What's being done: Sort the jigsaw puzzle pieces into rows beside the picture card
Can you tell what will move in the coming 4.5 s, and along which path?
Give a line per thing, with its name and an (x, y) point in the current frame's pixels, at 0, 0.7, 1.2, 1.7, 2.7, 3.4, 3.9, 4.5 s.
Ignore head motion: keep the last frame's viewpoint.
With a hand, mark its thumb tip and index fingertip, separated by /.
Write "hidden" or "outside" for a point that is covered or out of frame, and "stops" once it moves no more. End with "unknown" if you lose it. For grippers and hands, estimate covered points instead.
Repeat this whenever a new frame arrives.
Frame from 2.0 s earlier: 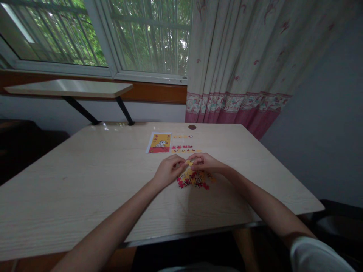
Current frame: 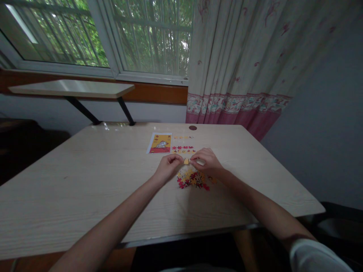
yellow puzzle piece: (186, 161) (203, 145) (206, 149) stops
yellow puzzle piece: hidden hidden hidden hidden hidden (190, 168) (189, 162) (197, 152)
left hand: (182, 161)/(183, 163) (181, 165)/(183, 165) (182, 166)/(183, 167) (182, 166)/(184, 167) (183, 166)/(184, 168) (187, 169)/(188, 170) (185, 166)/(186, 168) (185, 163)/(185, 165)
right hand: (191, 162)/(191, 161) (208, 147)/(206, 147) (209, 150)/(208, 151) (207, 151)/(206, 151) (202, 170)/(200, 170) (193, 172)/(191, 171) (190, 163)/(189, 159) (196, 158)/(195, 151)

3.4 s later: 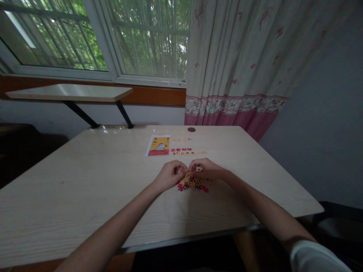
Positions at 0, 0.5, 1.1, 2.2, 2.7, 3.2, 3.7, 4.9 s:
yellow puzzle piece: (189, 170) (188, 164) (196, 154) (210, 152) stops
right hand: (192, 174)/(190, 173) (189, 165)/(188, 161) (195, 160)/(194, 153) (211, 153)/(210, 152) (211, 153)/(210, 152) (211, 153)/(210, 152) (211, 154)/(209, 152) (195, 168)/(193, 168)

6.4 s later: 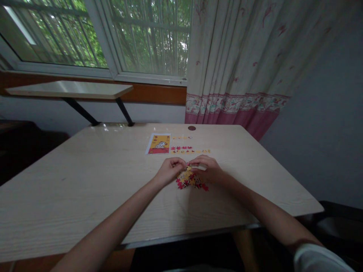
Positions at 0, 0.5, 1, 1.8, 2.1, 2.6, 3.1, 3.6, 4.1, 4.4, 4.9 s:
yellow puzzle piece with dark red patch: (188, 165) (203, 149) (214, 151) stops
white puzzle piece with black lines: hidden hidden (185, 168) (185, 167) (186, 166) (189, 164) (190, 164) (192, 164) (189, 165) (190, 167) (201, 153)
left hand: (185, 166)/(185, 168) (180, 166)/(182, 167) (179, 166)/(181, 167) (186, 170)/(187, 166) (187, 170)/(189, 165) (188, 167)/(191, 161) (187, 168)/(191, 162) (187, 169)/(192, 164) (184, 166)/(185, 167) (185, 167)/(186, 169) (181, 166)/(184, 166)
right hand: (192, 170)/(189, 164) (207, 153)/(204, 148) (215, 152)/(214, 151) (211, 152)/(210, 150) (195, 164)/(193, 161) (191, 166)/(191, 166) (193, 166)/(195, 167) (195, 165)/(197, 167) (192, 165)/(192, 165) (193, 167)/(193, 166) (204, 153)/(204, 153)

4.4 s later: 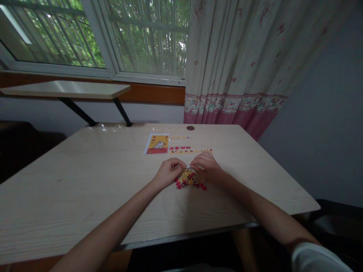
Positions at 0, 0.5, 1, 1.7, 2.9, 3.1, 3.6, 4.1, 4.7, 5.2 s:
white puzzle piece with black lines: (188, 167) (199, 153) (198, 137) (195, 137) stops
white puzzle piece with black marks: hidden hidden (188, 168) (189, 169) (198, 152) (203, 148) (202, 148) (203, 139) (199, 137) (199, 137)
left hand: (183, 167)/(185, 168) (179, 166)/(183, 166) (186, 171)/(188, 167) (188, 172)/(190, 169) (185, 166)/(185, 160) (181, 167)/(181, 167) (180, 167)/(180, 167) (176, 166)/(177, 168) stops
right hand: (192, 167)/(192, 166) (203, 153)/(202, 153) (201, 137)/(201, 137) (198, 137)/(198, 137) (201, 154)/(200, 154) (206, 150)/(205, 149) (206, 150)/(206, 149) (206, 139)/(206, 140) (202, 138)/(202, 137) (204, 141)/(203, 140)

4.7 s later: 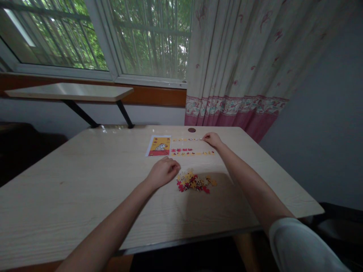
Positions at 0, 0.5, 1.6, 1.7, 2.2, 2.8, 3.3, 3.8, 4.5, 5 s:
yellow and white puzzle piece: hidden hidden (189, 171) (189, 171) (202, 154) (201, 154) (206, 141) stops
left hand: (178, 168)/(178, 171) (178, 170)/(178, 171) (187, 171)/(187, 174) (187, 170)/(187, 172) (181, 169)/(179, 171) stops
right hand: (203, 140)/(203, 140) (206, 143)/(205, 142) (191, 172)/(191, 172) (192, 171)/(192, 171) (205, 155)/(204, 155) (204, 156)/(204, 156) (209, 142)/(209, 142) (209, 139)/(209, 140) (208, 154)/(204, 153) (210, 178)/(204, 177)

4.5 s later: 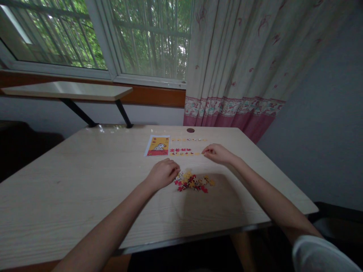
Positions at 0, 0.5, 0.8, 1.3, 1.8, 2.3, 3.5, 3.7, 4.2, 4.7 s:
yellow puzzle piece with brown spot: hidden hidden hidden (206, 173) (190, 168) (189, 165) (168, 161) (168, 161) (171, 160) (172, 160)
left hand: (178, 170)/(177, 172) (179, 170)/(178, 173) (179, 170)/(178, 173) (181, 171)/(182, 174) (187, 171)/(188, 173) (188, 171)/(189, 164) (167, 163)/(167, 160) (167, 163)/(167, 160) (170, 161)/(171, 160) (172, 161)/(174, 162)
right hand: (206, 154)/(203, 154) (208, 178)/(202, 177) (208, 178)/(203, 179) (207, 176)/(206, 175) (191, 172)/(192, 169) (193, 171)/(191, 165) (198, 165)/(195, 165) (198, 166)/(195, 165) (196, 167)/(193, 167) (194, 180)/(191, 174)

